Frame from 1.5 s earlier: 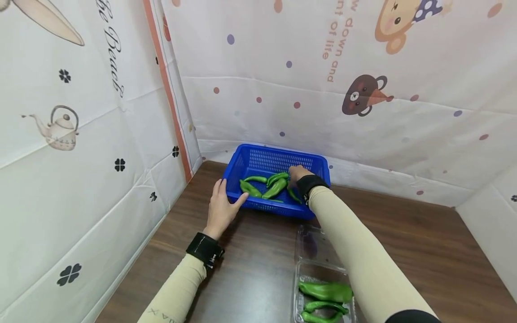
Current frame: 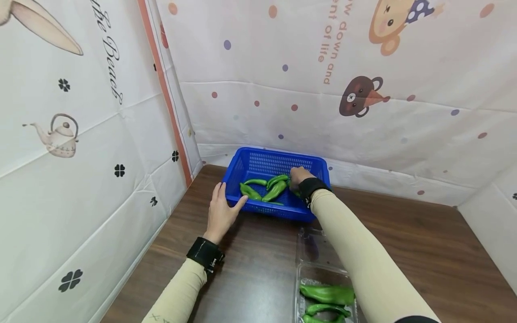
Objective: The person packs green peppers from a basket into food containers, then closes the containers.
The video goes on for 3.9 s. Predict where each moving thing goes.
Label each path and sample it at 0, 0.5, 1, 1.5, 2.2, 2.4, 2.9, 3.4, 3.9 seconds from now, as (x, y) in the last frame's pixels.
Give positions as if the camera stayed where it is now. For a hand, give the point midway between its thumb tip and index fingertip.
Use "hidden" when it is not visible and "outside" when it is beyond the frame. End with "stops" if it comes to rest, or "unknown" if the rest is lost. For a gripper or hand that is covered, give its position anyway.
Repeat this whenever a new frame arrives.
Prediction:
slender green pepper: (291, 188) (300, 183) (305, 179) (308, 177) (326, 193) (331, 201) (345, 229) (353, 252) (350, 272)
left hand: (236, 190) (236, 189) (240, 191) (250, 197) (290, 228) (299, 241) (313, 280) (313, 296) (312, 295)
right hand: (296, 187) (302, 180) (306, 178) (307, 176) (328, 195) (335, 206) (351, 234) (359, 259) (356, 279)

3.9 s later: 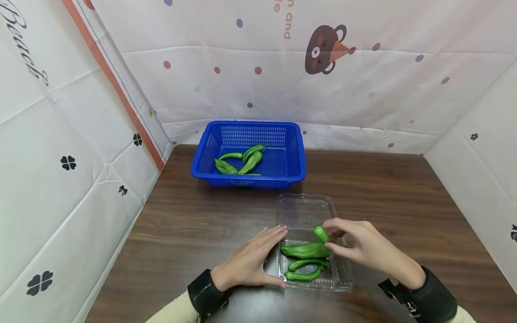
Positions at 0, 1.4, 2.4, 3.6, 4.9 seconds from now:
slender green pepper: (322, 235) (308, 267) (307, 266) (307, 267) (313, 267)
left hand: (288, 262) (288, 261) (289, 261) (289, 257) (220, 175)
right hand: (327, 241) (314, 274) (315, 271) (314, 271) (297, 191)

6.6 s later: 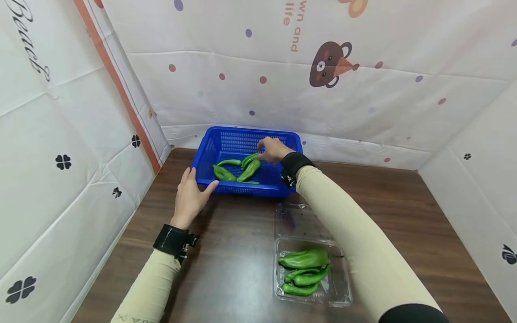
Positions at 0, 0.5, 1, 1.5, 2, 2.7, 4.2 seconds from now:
pair of small green peppers: (249, 159) (249, 159) (249, 159) (248, 160) (247, 160) (250, 157) (256, 140)
right hand: (257, 153) (254, 152) (251, 154) (253, 159) (253, 158) (260, 152) (261, 142)

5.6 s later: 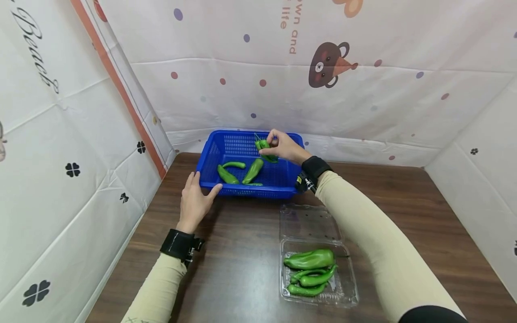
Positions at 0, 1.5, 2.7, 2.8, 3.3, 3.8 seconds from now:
pair of small green peppers: (266, 150) (289, 176) (311, 211) (312, 214) (315, 229) (318, 251)
left hand: (209, 179) (246, 200) (285, 248) (285, 251) (288, 264) unknown
right hand: (266, 148) (288, 176) (310, 215) (311, 218) (312, 236) (316, 259)

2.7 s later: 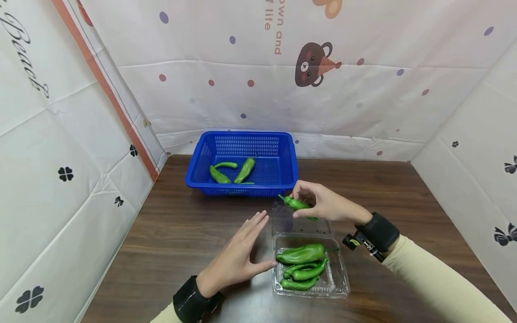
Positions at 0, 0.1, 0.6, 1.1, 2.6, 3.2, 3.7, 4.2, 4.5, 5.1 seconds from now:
pair of small green peppers: (299, 206) (300, 209) (303, 223) (306, 245) (301, 273) (300, 275) (300, 274) (301, 275) (302, 280) (309, 282)
left hand: (274, 243) (275, 245) (278, 258) unknown
right hand: (298, 210) (299, 213) (300, 231) (305, 253) (303, 279) (301, 279) (301, 279) (303, 282) (303, 281) (271, 206)

